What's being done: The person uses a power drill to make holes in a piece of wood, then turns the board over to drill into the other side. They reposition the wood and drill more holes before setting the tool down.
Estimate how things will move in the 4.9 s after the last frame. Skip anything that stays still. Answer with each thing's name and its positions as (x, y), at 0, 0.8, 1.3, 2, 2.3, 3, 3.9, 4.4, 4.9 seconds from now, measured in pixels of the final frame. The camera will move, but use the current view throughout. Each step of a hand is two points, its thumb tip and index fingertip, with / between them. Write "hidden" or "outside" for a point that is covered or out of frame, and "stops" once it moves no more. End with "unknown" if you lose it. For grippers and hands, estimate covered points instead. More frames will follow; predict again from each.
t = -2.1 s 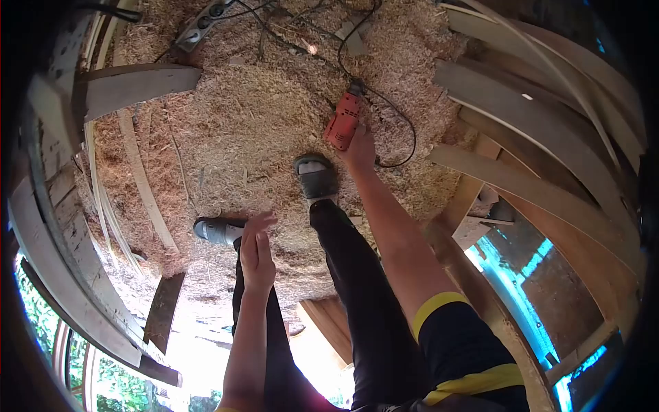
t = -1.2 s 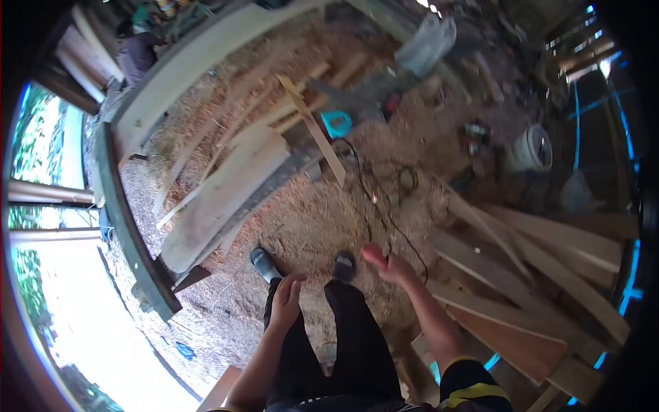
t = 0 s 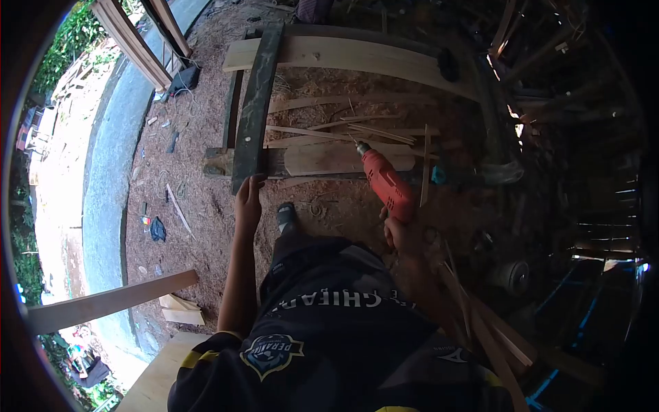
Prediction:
red corded power drill: (388, 185) (324, 157) (327, 162) (309, 180) (313, 174) (314, 174) (301, 172) (288, 171) (278, 171)
short wide wooden board: (346, 159) (346, 159) (346, 159) (347, 164) (348, 165) (347, 164) (307, 158) stops
left hand: (253, 177)/(264, 176) (266, 155)/(268, 160) (268, 143)/(269, 149) (287, 143)/(291, 145) (288, 142)/(291, 144) (300, 152)/(295, 140) (254, 160)/(259, 131) (253, 159)/(257, 133) (260, 145)/(260, 131)
right hand: (385, 220)/(382, 216) (317, 175)/(316, 179) (326, 174)/(318, 176) (300, 194)/(301, 196) (303, 188)/(304, 189) (304, 188)/(304, 189) (294, 190)/(295, 187) (280, 190)/(281, 188) (269, 189)/(270, 186)

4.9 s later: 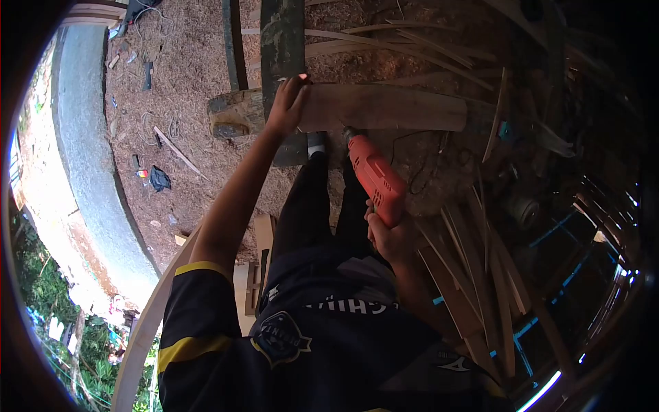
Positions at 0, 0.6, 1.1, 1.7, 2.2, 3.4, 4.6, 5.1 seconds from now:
red corded power drill: (376, 177) (367, 193) (367, 191) (353, 171) (351, 168) (351, 164) (348, 160) (347, 160)
short wide wooden board: (379, 107) (387, 121) (388, 119) (386, 102) (384, 101) (385, 101) (387, 94) (387, 95)
left hand: (320, 107)/(314, 79) (305, 85)/(305, 78) stops
right hand: (371, 215)/(369, 205) (360, 228)/(358, 221) (361, 230)/(358, 225) (348, 209)/(348, 203) (345, 206)/(346, 199) (344, 196)/(345, 207) (340, 197)/(340, 202) (339, 196)/(340, 199)

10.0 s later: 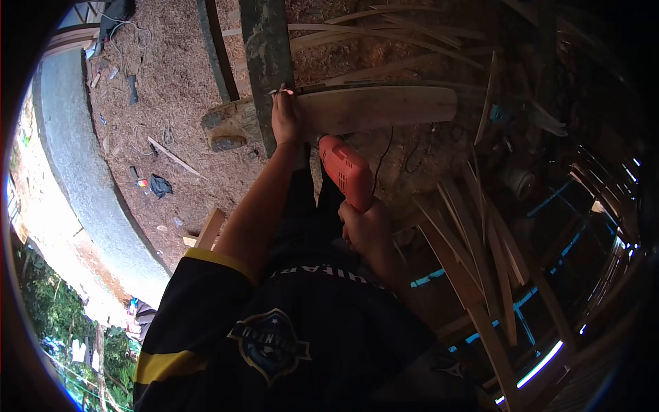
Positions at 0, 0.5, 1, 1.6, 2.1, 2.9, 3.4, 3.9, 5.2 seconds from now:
left hand: (292, 102)/(290, 92) (292, 102)/(290, 92) (293, 101)/(290, 92) (293, 98)/(291, 93) (292, 102)/(290, 93) (297, 100)/(295, 91) (372, 180)/(368, 178) (369, 181)/(376, 176) (371, 172)/(370, 173)

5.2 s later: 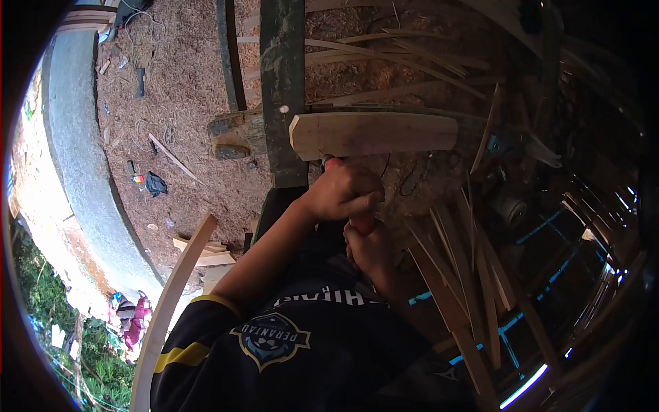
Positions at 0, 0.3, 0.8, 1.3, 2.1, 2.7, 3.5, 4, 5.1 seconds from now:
red corded power drill: (352, 193) (351, 191) (348, 189) (346, 187) (343, 182) stops
left hand: (376, 199)/(375, 199) (376, 199)/(371, 198) (374, 196)/(368, 195) (368, 193)/(365, 193) (364, 189)/(362, 192) (360, 185)/(363, 189) (359, 184)/(360, 186) (358, 180)/(358, 183) (295, 113)/(294, 102)
right hand: (347, 225)/(350, 235) (345, 224)/(349, 233) (341, 221)/(346, 233) (339, 219)/(343, 231) (337, 217)/(340, 225) (337, 215)/(339, 221) (338, 213)/(339, 219) (340, 212)/(341, 220) (336, 213)/(337, 208)

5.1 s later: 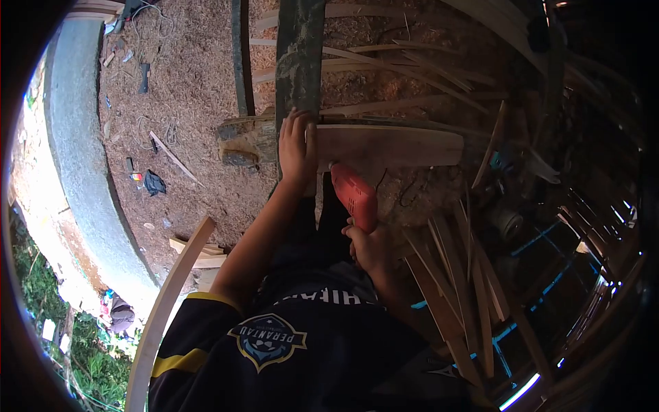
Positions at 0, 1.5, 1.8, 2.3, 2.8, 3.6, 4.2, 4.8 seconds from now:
red corded power drill: (355, 196) (361, 201) (365, 206) (402, 229) (423, 247) (460, 262) (426, 231) (387, 209)
short wide wooden board: (381, 147) (386, 148) (388, 151) (393, 163) (415, 195) (421, 189) (405, 163) (422, 161)
left hand: (314, 125)/(312, 113) (318, 120)/(318, 108) (318, 120)/(318, 108) (323, 123)/(315, 103) (338, 224)/(351, 205) (333, 194)/(344, 175) (326, 141)/(322, 132) (393, 219)/(396, 194)
right hand: (350, 228)/(350, 223) (357, 234)/(358, 237) (360, 242)/(359, 240) (391, 266)/(388, 256) (410, 278)/(407, 269) (447, 283)/(446, 279) (419, 261)/(415, 258) (375, 239)/(373, 234)

